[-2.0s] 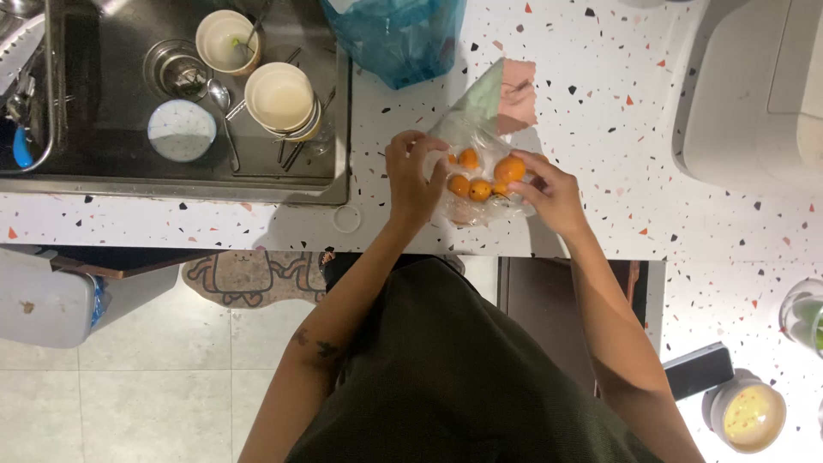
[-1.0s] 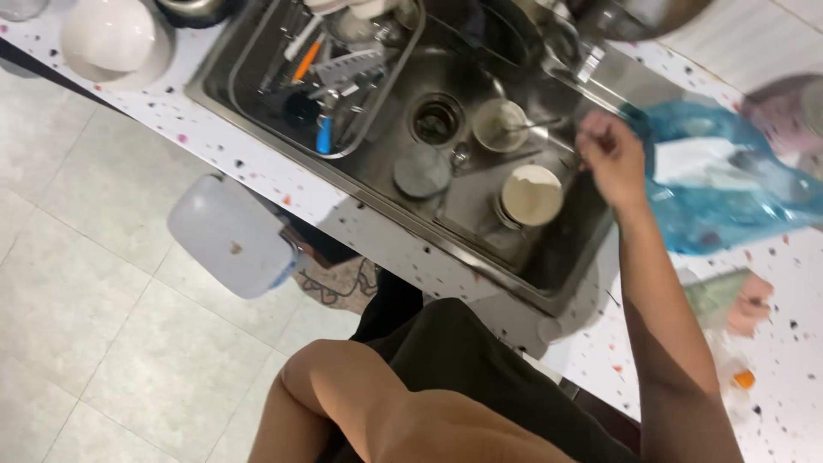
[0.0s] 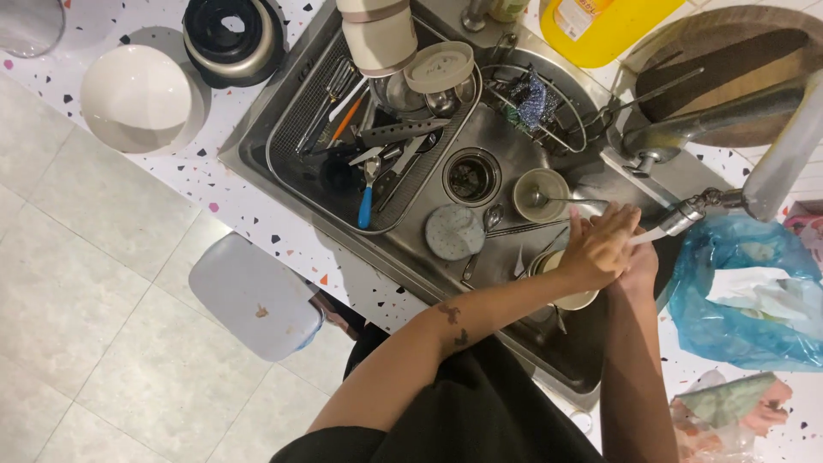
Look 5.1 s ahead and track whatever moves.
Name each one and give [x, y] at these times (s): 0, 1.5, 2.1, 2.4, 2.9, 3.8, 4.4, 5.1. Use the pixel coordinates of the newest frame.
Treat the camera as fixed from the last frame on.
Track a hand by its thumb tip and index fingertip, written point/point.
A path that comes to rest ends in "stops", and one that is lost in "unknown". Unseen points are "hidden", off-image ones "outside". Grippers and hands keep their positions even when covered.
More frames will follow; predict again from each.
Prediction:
small orange fruit: hidden hidden hidden hidden hidden [198, 173] [464, 330] [597, 443]
black-handled knife with perforated blade: [396, 131] [396, 131] [396, 131] [404, 114] [456, 211] [554, 391] outside outside
large white bowl: [138, 99] [138, 99] [138, 99] [138, 99] [138, 99] [175, 127] [549, 320] [685, 459]
metal faucet lever: [633, 177] [647, 163] [638, 187] stops
left hand: [636, 257]/[638, 205] [415, 192]/[416, 178] [385, 151]/[385, 156] [375, 125]/[374, 113] [445, 146]/[450, 160] [205, 152]/[218, 146] [488, 324]/[477, 301] [629, 437]/[617, 413]
right hand: [633, 225]/[621, 220] [663, 161]/[653, 158] [570, 237]/[565, 228] [554, 244]/[549, 235] [489, 230]/[509, 197] [539, 423]/[547, 406] outside outside

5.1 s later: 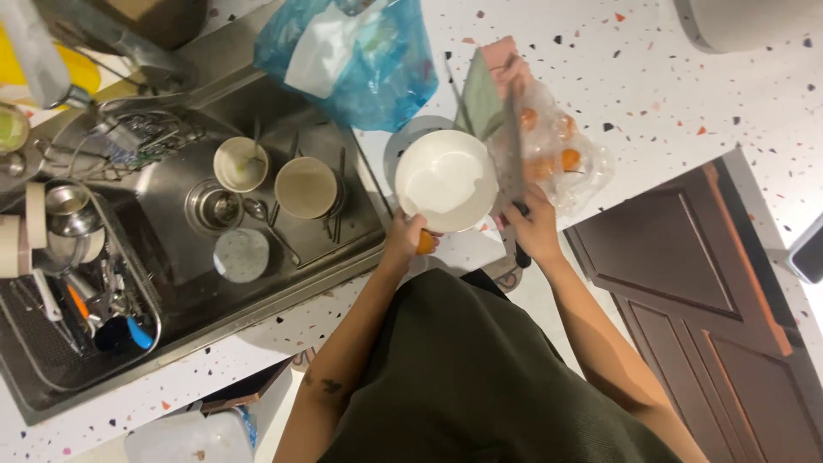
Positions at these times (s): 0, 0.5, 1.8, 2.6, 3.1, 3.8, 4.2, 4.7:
small orange fruit: [424, 242] [358, 211] [371, 99] [380, 103] [382, 115] [363, 127] [351, 118] [328, 152]
black-handled knife with perforated blade: [513, 174] [412, 96] [357, 112] [359, 104] [356, 100] [363, 94] [363, 107] [300, 188]
left hand: [422, 215]/[414, 208] [363, 200]/[360, 191] [340, 83]/[366, 89] [362, 100]/[369, 84] [357, 102]/[362, 100] [366, 117]/[360, 114] [332, 115]/[342, 98] [304, 155]/[329, 136]
right hand: [504, 204]/[506, 211] [427, 151]/[426, 137] [396, 142]/[383, 87] [388, 140]/[396, 106] [385, 137]/[382, 105] [384, 125]/[401, 125] [384, 143]/[373, 110] [357, 202]/[345, 192]

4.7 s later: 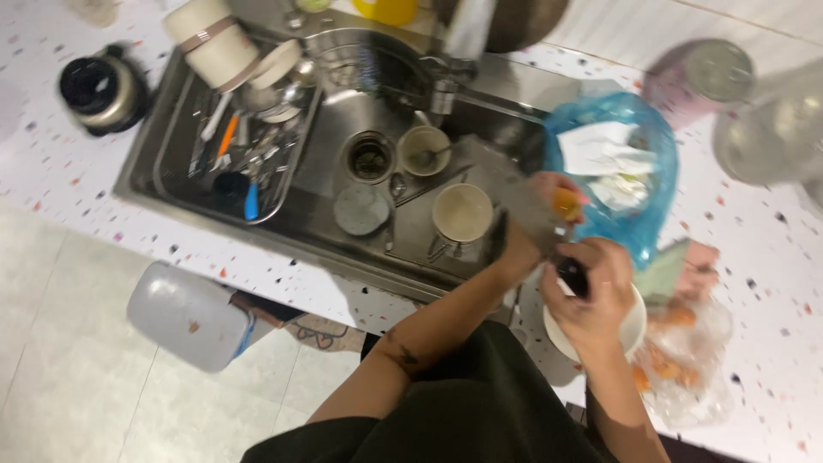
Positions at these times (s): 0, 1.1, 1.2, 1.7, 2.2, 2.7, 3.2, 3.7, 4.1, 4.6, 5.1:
small orange fruit: [566, 203] [576, 209] [576, 215] [582, 218] [573, 205] [601, 214] [585, 216] [598, 216] [588, 203] [586, 181] [603, 194]
black-handled knife with perforated blade: [530, 212] [537, 199] [533, 196] [542, 201] [542, 204] [568, 207] [575, 202] [648, 186] [681, 183] [633, 193] [584, 202]
left hand: [549, 190]/[577, 193] [560, 179]/[582, 201] [547, 189]/[582, 205] [582, 207]/[600, 227] [550, 184]/[579, 193] [598, 231]/[600, 203] [568, 273]/[577, 201] [601, 185]/[611, 199] [597, 173]/[598, 190] [578, 142]/[596, 160] [591, 151]/[615, 183]
right hand: [552, 259]/[562, 249] [570, 253]/[573, 257] [567, 252]/[569, 256] [565, 258]/[578, 263] [571, 257]/[582, 262] [573, 256]/[623, 227] [573, 248]/[619, 223] [642, 244]/[626, 236] [680, 228]/[660, 226] [684, 187]/[665, 166] [597, 244]/[636, 198]

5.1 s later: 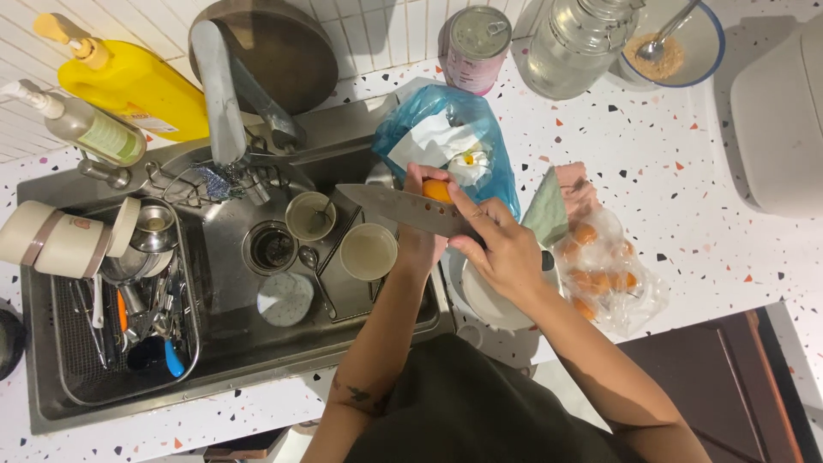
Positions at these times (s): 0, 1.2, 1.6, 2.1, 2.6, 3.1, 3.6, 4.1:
small orange fruit: [436, 193] [445, 182] [450, 187] [443, 192] [445, 199] [445, 215] [442, 203] [446, 211]
black-handled knife with perforated blade: [418, 212] [423, 202] [418, 196] [417, 199] [419, 199] [427, 187] [425, 203] [431, 216]
left hand: [404, 167]/[439, 179] [427, 190]/[434, 170] [432, 195]/[439, 171] [425, 195]/[437, 174] [426, 197]/[440, 177] [432, 204]/[443, 184] [422, 201]/[433, 176] [430, 212]/[449, 187]
right hand: [450, 237]/[452, 186] [453, 234]/[463, 184] [445, 230]/[465, 186] [452, 231]/[457, 187] [459, 233]/[459, 192] [471, 225]/[461, 192] [466, 234]/[461, 190] [476, 243]/[462, 204]

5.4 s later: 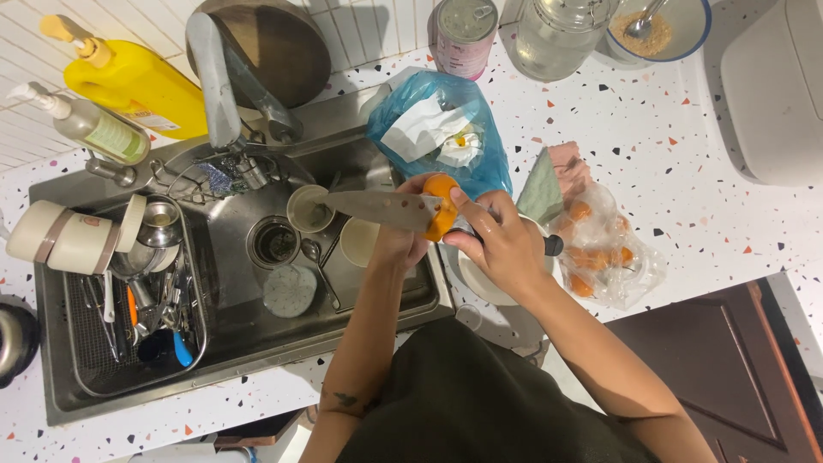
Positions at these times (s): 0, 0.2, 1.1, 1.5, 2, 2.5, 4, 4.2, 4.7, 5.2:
small orange fruit: [440, 192] [435, 188] [428, 200] [431, 207] [431, 213] [435, 203] [440, 215] [440, 213] [441, 208] [436, 203]
black-handled knife with perforated blade: [405, 211] [409, 206] [398, 221] [397, 224] [400, 230] [405, 223] [415, 224] [415, 217] [441, 179] [416, 225]
left hand: [422, 199]/[436, 176] [415, 206]/[424, 171] [416, 213]/[428, 179] [422, 220]/[435, 187] [412, 226]/[434, 192] [426, 210]/[439, 178] [434, 239]/[436, 198] [440, 239]/[441, 199] [437, 227]/[447, 190] [427, 214]/[431, 182]
right hand: [445, 236]/[449, 190] [452, 233]/[450, 189] [446, 245]/[439, 199] [448, 245]/[443, 201] [452, 250]/[441, 205] [456, 245]/[451, 196] [463, 246]/[449, 202] [462, 243]/[451, 204] [490, 204]/[467, 202] [462, 248]/[454, 196]

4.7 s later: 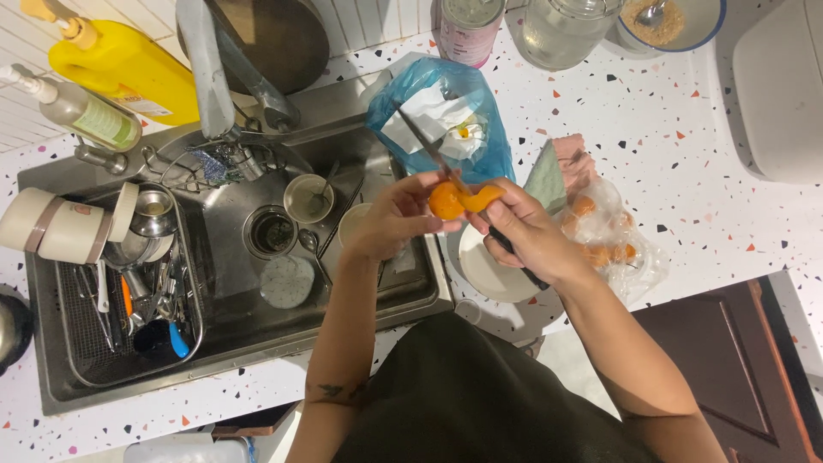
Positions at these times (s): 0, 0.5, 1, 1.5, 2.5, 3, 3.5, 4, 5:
black-handled knife with perforated blade: [447, 171] [421, 218] [421, 216] [414, 219] [469, 124] [418, 229] [427, 224] stops
left hand: [442, 220]/[452, 183] [431, 206]/[437, 173] [435, 209]/[445, 176] [441, 221]/[453, 187] [432, 220]/[420, 180] [423, 220]/[426, 175] [412, 222]/[430, 187] [429, 216]/[438, 194] [434, 234]/[438, 194]
right hand: [497, 197]/[473, 195] [468, 242]/[460, 189] [468, 243]/[462, 198] [460, 243]/[457, 195] [472, 108]/[467, 106] [464, 251]/[451, 195] [470, 249]/[459, 198] stops

